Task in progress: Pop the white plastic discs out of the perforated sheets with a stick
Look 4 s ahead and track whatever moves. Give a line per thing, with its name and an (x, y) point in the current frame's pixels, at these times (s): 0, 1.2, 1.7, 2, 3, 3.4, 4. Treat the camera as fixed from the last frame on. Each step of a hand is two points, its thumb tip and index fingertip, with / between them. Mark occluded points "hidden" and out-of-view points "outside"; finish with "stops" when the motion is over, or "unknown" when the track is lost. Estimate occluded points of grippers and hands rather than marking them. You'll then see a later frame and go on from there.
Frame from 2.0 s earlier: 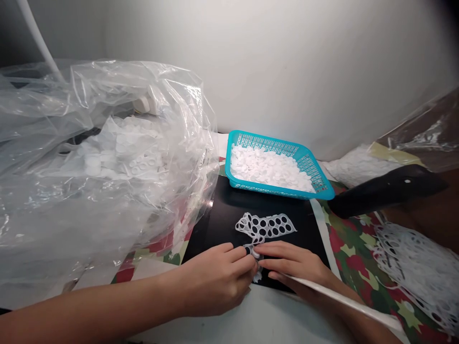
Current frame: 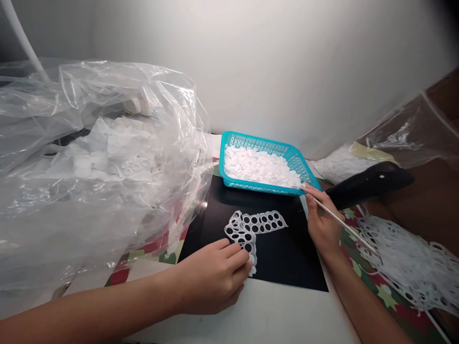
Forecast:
white stick tool: (341, 223) (313, 285) (297, 293) (312, 290) (324, 282) (327, 286) (301, 271)
left hand: (241, 280)/(254, 265) (234, 266)/(243, 250) (227, 267)/(244, 251) (233, 271)/(245, 252) (227, 268)/(244, 248) (233, 250)/(238, 242) (235, 252)/(222, 260)
right hand: (308, 198)/(303, 189) (260, 256)/(249, 251) (259, 254)/(247, 243) (258, 256)/(247, 251) (276, 232)/(265, 224) (274, 259)/(257, 252) (254, 257)/(241, 253)

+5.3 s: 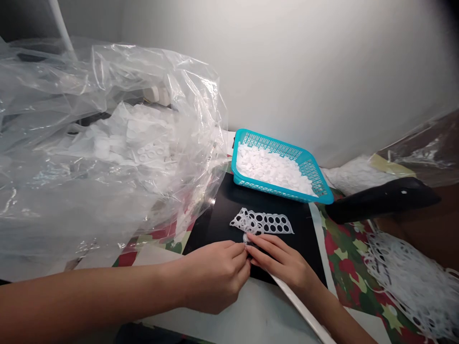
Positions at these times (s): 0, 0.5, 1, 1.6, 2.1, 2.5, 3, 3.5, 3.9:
white stick tool: (296, 302) (317, 291) (332, 289) (321, 299) (296, 314) (291, 304) (342, 282) (347, 249) (350, 231)
left hand: (240, 280)/(248, 266) (240, 284)/(251, 269) (239, 252)/(240, 256) (234, 265)/(241, 261) (230, 269)/(230, 269) (227, 268)/(235, 267) (228, 269)/(234, 270) (233, 264)/(239, 267) (237, 261)/(241, 264)
right hand: (258, 258)/(246, 248) (276, 240)/(265, 228) (275, 255)/(260, 247) (261, 269)/(249, 261) (255, 271)/(246, 262) (258, 261)/(244, 250) (289, 237)/(281, 225) unknown

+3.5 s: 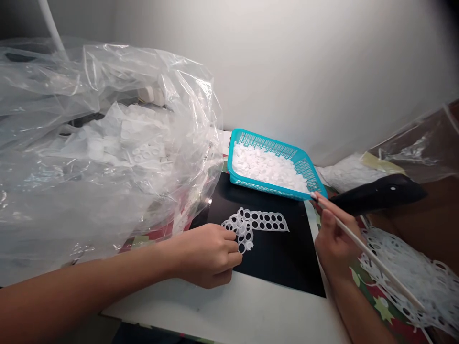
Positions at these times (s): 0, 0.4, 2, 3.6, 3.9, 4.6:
white stick tool: (339, 244) (342, 226) (290, 239) (297, 249) (299, 251) (302, 253)
mostly emptied perforated plastic sheet: (250, 225) (249, 224) outside hidden hidden hidden
plastic sheet full of white discs: hidden hidden hidden hidden (35, 35) (124, 170)

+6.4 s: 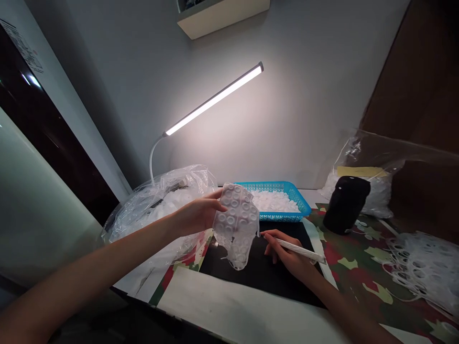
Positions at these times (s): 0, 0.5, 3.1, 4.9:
white stick tool: (296, 248) (295, 247) (318, 238) (287, 252)
plastic sheet full of white discs: (236, 225) (212, 240) (267, 221) (273, 301)
left hand: (225, 209)/(239, 189) (219, 259)/(220, 242) (272, 174)/(280, 178) (263, 245)/(259, 237)
right hand: (266, 235)/(261, 238) (267, 234)/(262, 237) (290, 217)/(282, 223) (270, 241)/(275, 243)

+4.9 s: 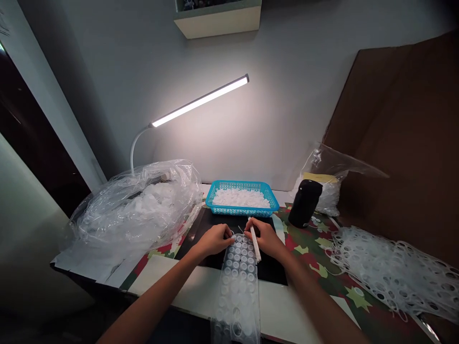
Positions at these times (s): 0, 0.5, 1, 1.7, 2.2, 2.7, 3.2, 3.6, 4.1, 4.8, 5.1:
white stick tool: (255, 241) (256, 242) (261, 239) (260, 242) (261, 239) (275, 224) (255, 235) (247, 236) (248, 241) (239, 245) (241, 246)
plastic sheet full of white discs: (239, 282) (234, 277) (235, 280) (236, 280) (234, 287) (234, 279) (233, 253) (231, 246) stops
left hand: (235, 235)/(234, 229) (232, 225)/(232, 219) unknown
right hand: (242, 232)/(246, 233) (243, 230)/(243, 228) (240, 230)/(244, 236) (240, 248)/(244, 240) (243, 245)/(244, 237) (254, 215)/(248, 216) (237, 227)/(230, 224) (233, 233)/(227, 229) (237, 240)/(229, 234) (234, 238)/(228, 234) (237, 239)/(229, 231)

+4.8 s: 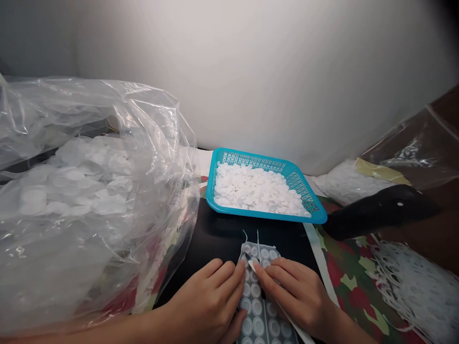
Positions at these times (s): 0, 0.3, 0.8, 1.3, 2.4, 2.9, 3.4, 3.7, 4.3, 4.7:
white stick tool: (283, 311) (287, 309) (280, 308) (285, 311) (289, 296) (301, 308) (307, 307) (297, 314) (307, 294) (314, 309)
left hand: (248, 309)/(250, 275) (248, 308)/(250, 275) (246, 308)/(249, 272) (246, 308)/(250, 272) (246, 314)/(248, 280) (250, 315)/(255, 280) (247, 320)/(262, 278) (248, 322)/(262, 280) (247, 323)/(262, 281) (249, 323)/(264, 285)
right hand: (266, 282)/(253, 270) (265, 275)/(253, 262) (262, 280)/(250, 270) (260, 274)/(245, 263) (268, 262)/(253, 250) (272, 276)/(259, 270) (273, 275)/(259, 269) (269, 274)/(254, 266) (280, 257)/(269, 244) (288, 274)/(272, 266)

